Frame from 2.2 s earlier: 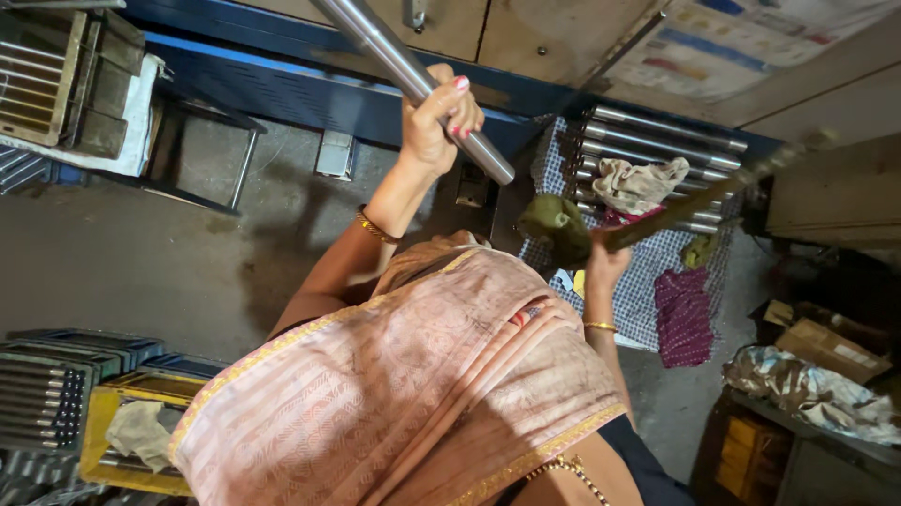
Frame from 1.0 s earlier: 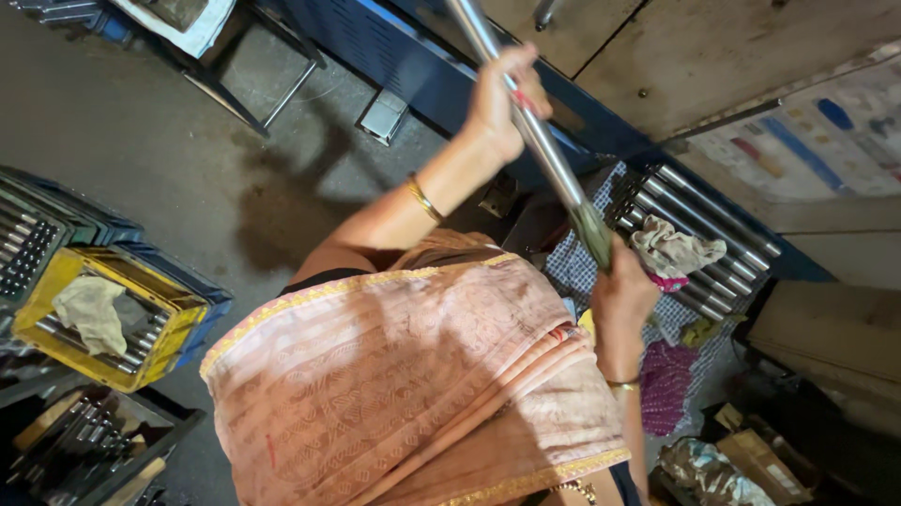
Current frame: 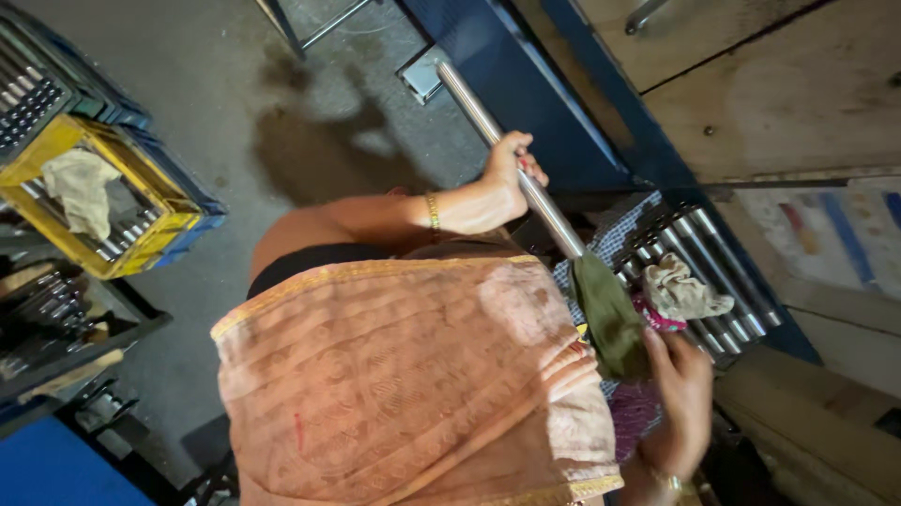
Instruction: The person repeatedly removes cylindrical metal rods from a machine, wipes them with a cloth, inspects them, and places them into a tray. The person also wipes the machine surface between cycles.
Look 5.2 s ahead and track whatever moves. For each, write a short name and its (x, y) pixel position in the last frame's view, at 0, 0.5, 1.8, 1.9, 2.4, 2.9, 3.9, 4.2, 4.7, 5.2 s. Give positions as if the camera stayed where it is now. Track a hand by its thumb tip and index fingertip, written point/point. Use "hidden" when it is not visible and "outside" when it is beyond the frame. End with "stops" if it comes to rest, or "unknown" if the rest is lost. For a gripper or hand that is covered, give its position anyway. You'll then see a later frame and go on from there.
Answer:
shiny steel tube: (510, 159) (500, 127) (553, 289) (559, 290) (506, 217) (468, 104) (479, 170) (428, 143) (368, 134) (345, 119)
olive green pull-through cleaning cloth: (608, 312) (575, 250) (619, 367) (628, 375) (576, 345) (576, 326) (568, 287) stops
left hand: (532, 136)/(517, 154) (525, 110)/(511, 131) (562, 310)/(565, 308) (569, 305)/(569, 306) (503, 229)/(499, 221) (472, 116)/(470, 108) (459, 172)/(484, 152) (443, 142)/(455, 123) (393, 145)/(401, 132) (375, 148)/(380, 140)
right hand: (650, 335)/(647, 343) (635, 248)/(616, 243) (665, 382)/(664, 379) (679, 394)/(679, 392) (659, 422)/(658, 421) (671, 451)/(669, 441) (473, 192)/(491, 159) (416, 159)/(413, 125) (345, 137)/(338, 97) (309, 127)/(313, 82)

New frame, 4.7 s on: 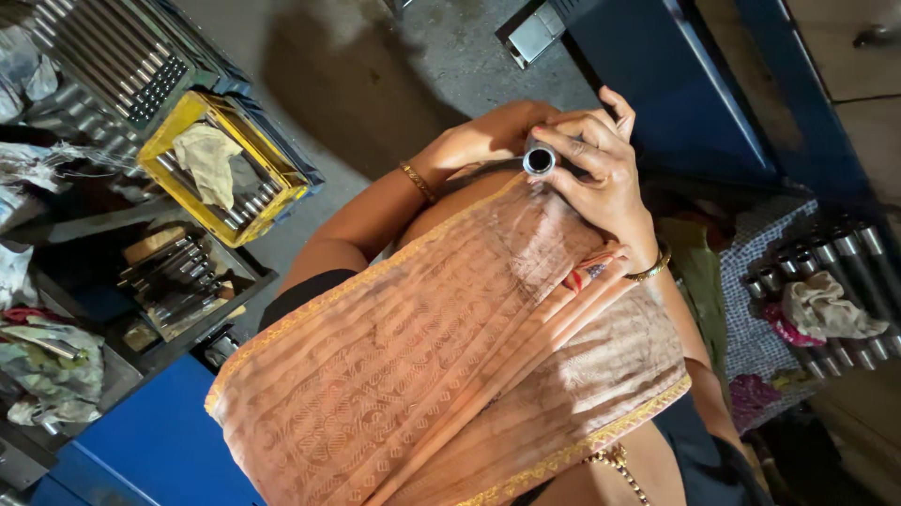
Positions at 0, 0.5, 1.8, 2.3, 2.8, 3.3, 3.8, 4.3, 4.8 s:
shiny steel tube: (539, 155) (517, 138) (499, 148) (502, 131) (509, 114) (450, 19) (486, 87) (504, 111) (511, 105)
left hand: (551, 157)/(558, 141) (531, 160)/(534, 148) (493, 160)/(511, 131) (496, 165)/(487, 151) (515, 146)/(514, 128) (477, 3)/(480, 21) (473, 25)/(479, 52) (517, 64)/(538, 88) (514, 61)/(538, 85)
right hand: (531, 170)/(536, 133) (500, 162)/(512, 117) (494, 166)/(499, 136) (493, 143)/(513, 114) (518, 136)/(538, 96) (540, 131)/(574, 79) (502, 137)/(513, 100) (487, 127)/(503, 91) (489, 126)/(511, 89)

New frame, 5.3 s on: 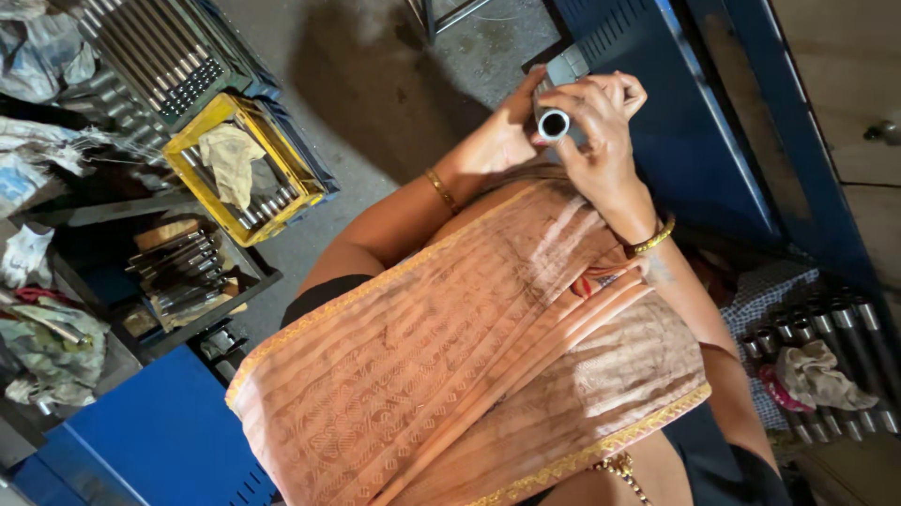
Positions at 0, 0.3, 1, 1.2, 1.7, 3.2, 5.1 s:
shiny steel tube: (549, 115) (548, 92) (622, 42) (631, 36) (640, 28) (569, 44) outside
left hand: (551, 48)/(567, 84) (539, 52)/(554, 60) outside/(600, 5) outside outside (563, 2)/(556, 22) outside
right hand: (546, 127)/(547, 103) (558, 133)/(529, 116) (637, 107)/(609, 79) (641, 106)/(611, 78) (641, 93)/(622, 74) (683, 96)/(657, 88) outside

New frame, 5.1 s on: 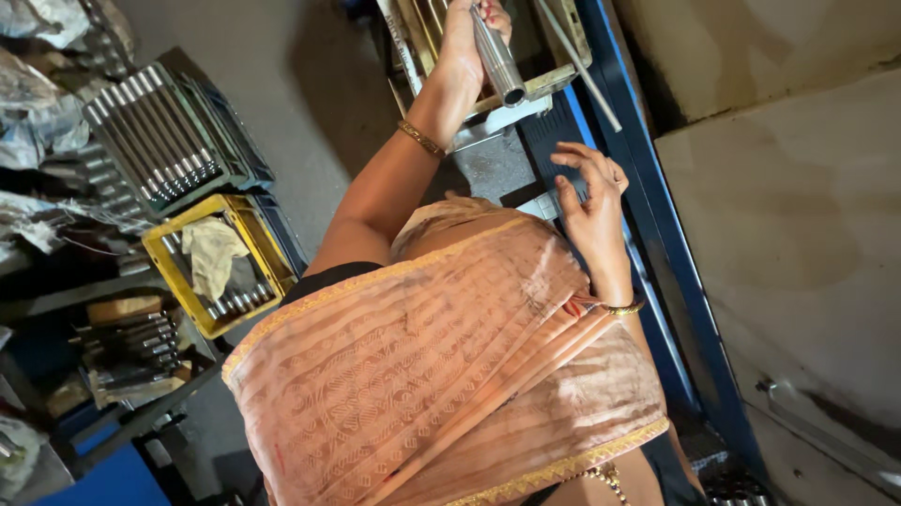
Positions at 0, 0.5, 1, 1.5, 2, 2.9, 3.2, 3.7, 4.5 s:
shiny steel tube: (487, 35) (483, 24) (479, 14) (495, 21) outside outside outside outside hidden
right hand: (557, 180)/(555, 161) (526, 157)/(523, 138) (520, 146)/(516, 126) (545, 165)/(544, 148) (562, 204)/(560, 192) (573, 204)/(569, 197) (578, 199)/(574, 190) (586, 196)/(586, 185) (657, 288)/(660, 275)

